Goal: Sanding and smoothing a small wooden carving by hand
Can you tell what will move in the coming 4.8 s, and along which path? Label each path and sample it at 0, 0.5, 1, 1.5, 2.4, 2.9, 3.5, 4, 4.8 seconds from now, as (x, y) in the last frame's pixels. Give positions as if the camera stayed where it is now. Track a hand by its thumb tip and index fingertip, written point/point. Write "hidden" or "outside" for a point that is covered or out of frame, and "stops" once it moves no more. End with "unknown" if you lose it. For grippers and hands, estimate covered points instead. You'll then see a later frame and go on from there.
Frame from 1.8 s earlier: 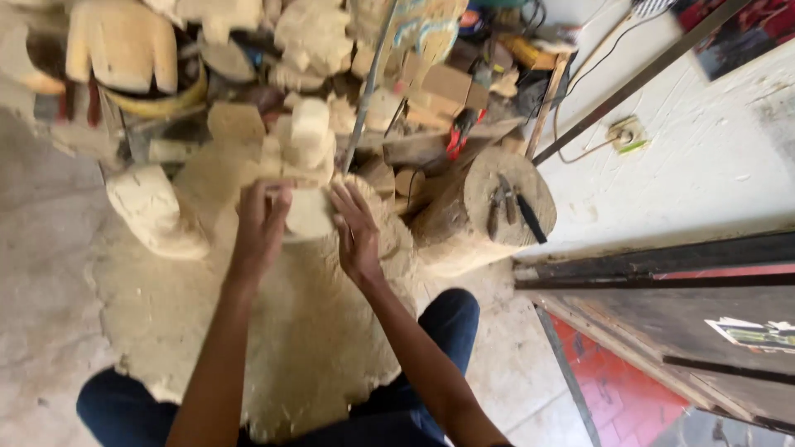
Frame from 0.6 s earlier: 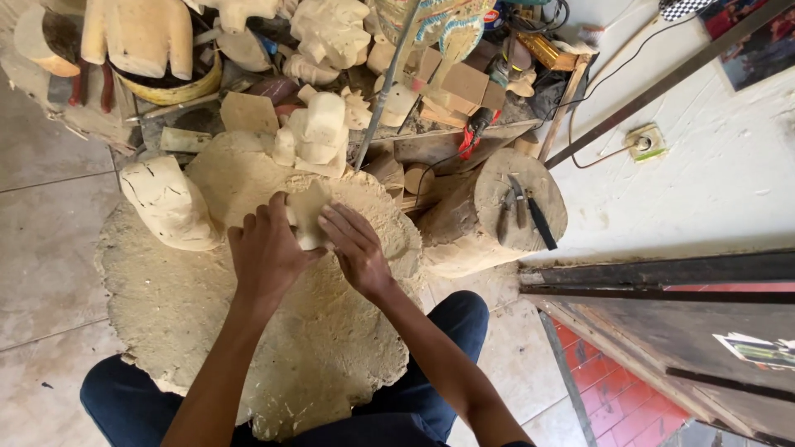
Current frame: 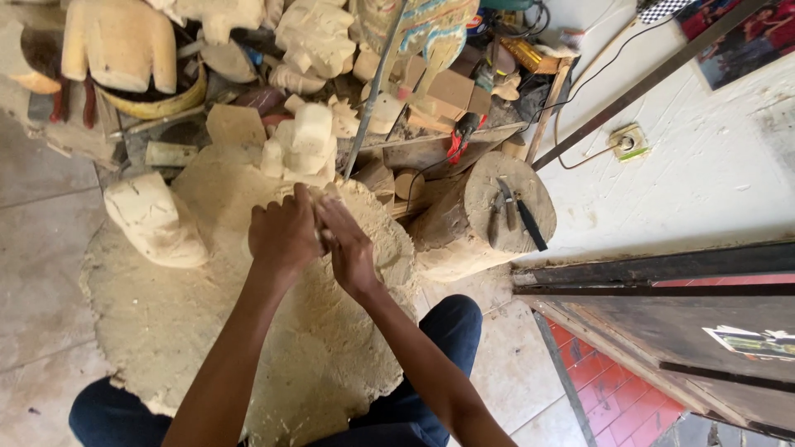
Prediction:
pale wooden head carving with rounded neck: (311, 221) (314, 224) (315, 228) (305, 230) (292, 216) (284, 217) (285, 214) (290, 212) (310, 241)
small piece of sandpaper: (324, 197) hidden hidden hidden hidden hidden hidden hidden (328, 218)
left hand: (324, 236)/(301, 201) (318, 241)/(305, 210) (312, 236)/(305, 210) (322, 256)/(273, 214) (327, 253)/(288, 192) (314, 249)/(283, 196) (317, 237)/(286, 191) (315, 247)/(300, 168) (328, 258)/(306, 205)
right hand: (317, 230)/(314, 206) (321, 219)/(315, 198) (327, 219)/(321, 203) (368, 221)/(360, 204) (376, 252)/(366, 234) (314, 210)/(311, 189) (314, 222)/(303, 203) (345, 210)/(334, 194) (311, 249)/(305, 223)

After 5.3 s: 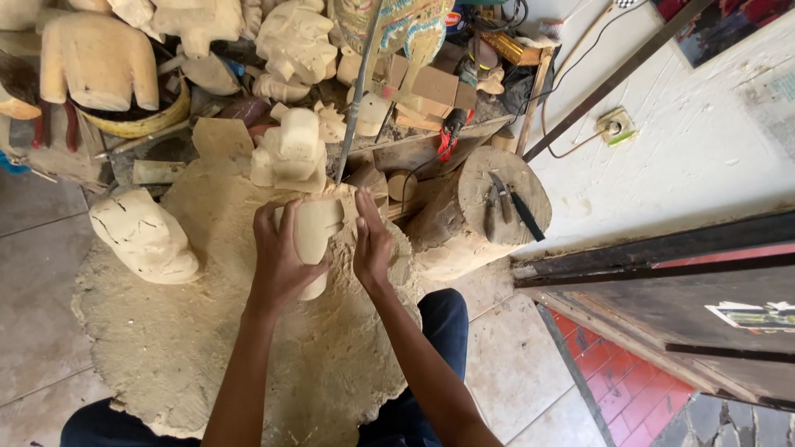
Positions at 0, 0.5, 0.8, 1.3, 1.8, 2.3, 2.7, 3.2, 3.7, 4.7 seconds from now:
left hand: (323, 266)/(301, 198) (324, 260)/(295, 196) (329, 266)/(314, 200) (328, 267)/(312, 199) (323, 269)/(294, 200) (324, 264)/(293, 201) (322, 265)/(287, 200) stops
right hand: (360, 216)/(358, 192) (337, 227)/(324, 207) (339, 232)/(327, 213) (330, 240)/(321, 225) (340, 235)/(319, 213) (319, 238)/(311, 217) (332, 216)/(324, 198) (332, 218)/(325, 200) (330, 217)/(323, 197) (315, 235)/(304, 215)

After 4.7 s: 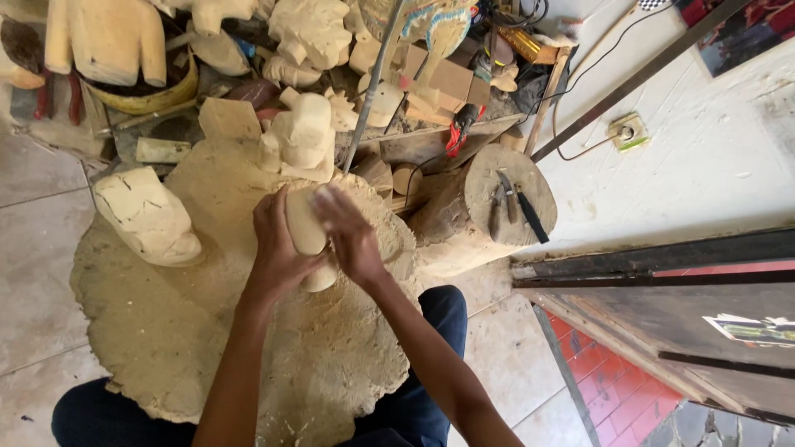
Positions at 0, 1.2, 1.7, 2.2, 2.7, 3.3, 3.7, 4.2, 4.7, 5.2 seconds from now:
pale wooden head carving with rounded neck: (307, 228) (288, 237) (290, 233) (299, 228) (302, 222) (296, 228) stops
left hand: (327, 259)/(290, 189) (272, 255)/(267, 198) (263, 258)/(256, 201) (304, 265)/(270, 191) (312, 267)/(280, 210) (316, 269)/(273, 209) (317, 266)/(272, 205) (313, 265)/(266, 202) (320, 269)/(264, 198) (315, 252)/(256, 198)
right hand: (321, 225)/(310, 204) (305, 235)/(297, 205) (313, 247)/(305, 214) (330, 229)/(324, 209) (295, 258)/(285, 232) (325, 231)/(314, 204) (326, 218)/(321, 198) (313, 225)/(308, 207) (319, 228)/(312, 212) (313, 232)/(304, 211)

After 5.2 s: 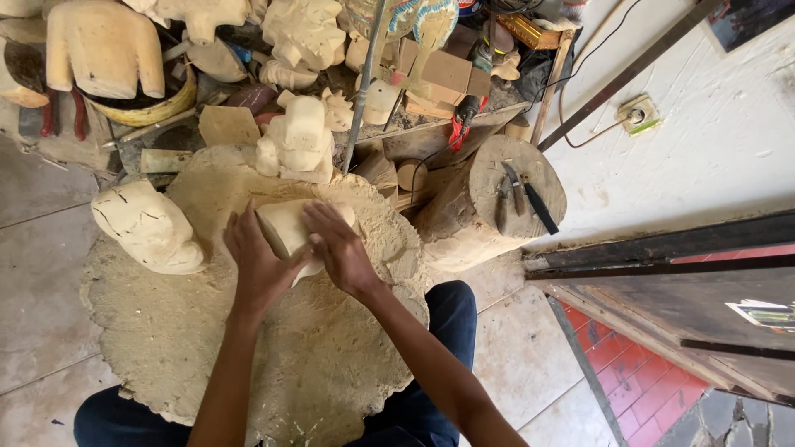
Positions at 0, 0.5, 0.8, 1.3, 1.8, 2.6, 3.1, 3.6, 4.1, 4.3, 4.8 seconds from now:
left hand: (314, 254)/(253, 204) (320, 256)/(278, 204) (326, 249)/(279, 203) (330, 257)/(284, 209) (315, 267)/(264, 222) (317, 262)/(268, 216) (319, 258)/(265, 214) (318, 255)/(266, 210) (321, 253)/(276, 209) (317, 262)/(271, 207) (322, 263)/(277, 207)
right hand: (310, 235)/(300, 215) (316, 223)/(303, 197) (312, 236)/(298, 208) (310, 235)/(290, 210) (325, 236)/(310, 204) (303, 261)/(288, 230) (305, 255)/(292, 223) (308, 250)/(292, 223) (314, 245)/(300, 212) (322, 227)/(310, 201) (312, 225)/(296, 205)

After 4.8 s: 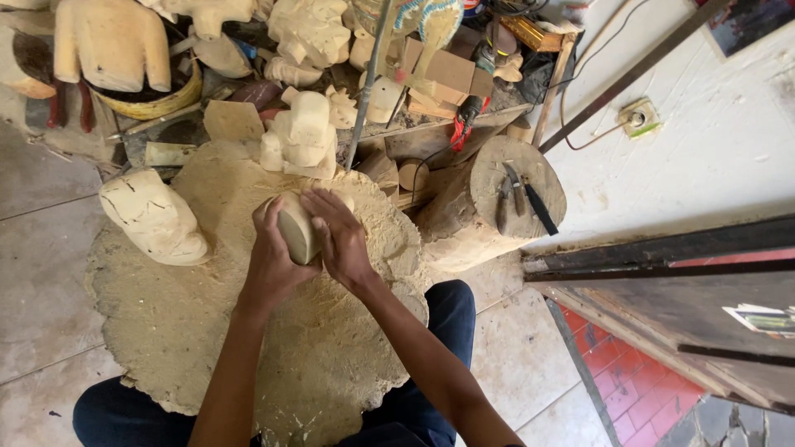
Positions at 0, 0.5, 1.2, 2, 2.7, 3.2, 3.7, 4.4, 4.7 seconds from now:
left hand: (325, 257)/(282, 201) (325, 261)/(275, 201) (328, 259)/(271, 203) (319, 256)/(262, 188) (323, 254)/(262, 186) (314, 256)/(254, 187) (309, 255)/(247, 188) (298, 239)/(242, 181) (290, 238)/(248, 183)
right hand: (316, 219)/(301, 199) (303, 221)/(292, 202) (292, 222)/(282, 210) (319, 234)/(308, 209) (315, 241)/(308, 209) (354, 213)/(349, 189) (342, 224)/(337, 196) (367, 213)/(353, 197) (354, 213)/(344, 197)

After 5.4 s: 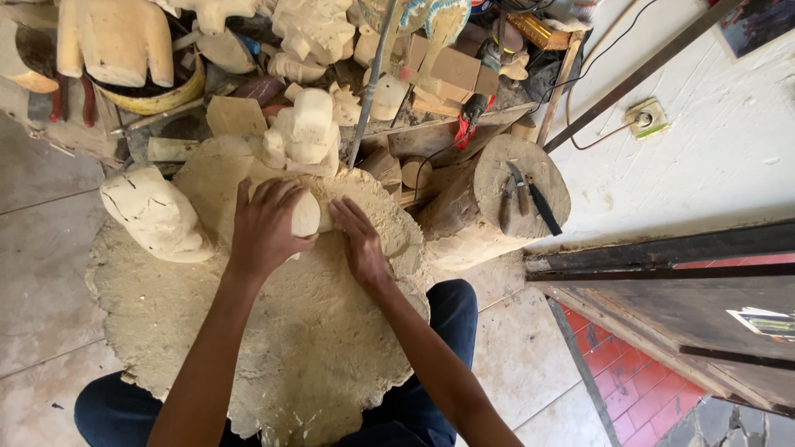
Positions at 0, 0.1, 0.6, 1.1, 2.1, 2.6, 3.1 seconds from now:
right hand: (335, 225)/(329, 207) (332, 227)/(323, 210) (340, 219)/(334, 205) (348, 217)/(341, 203) (340, 214)/(334, 199) (337, 219)/(332, 202) (338, 207)/(330, 191)

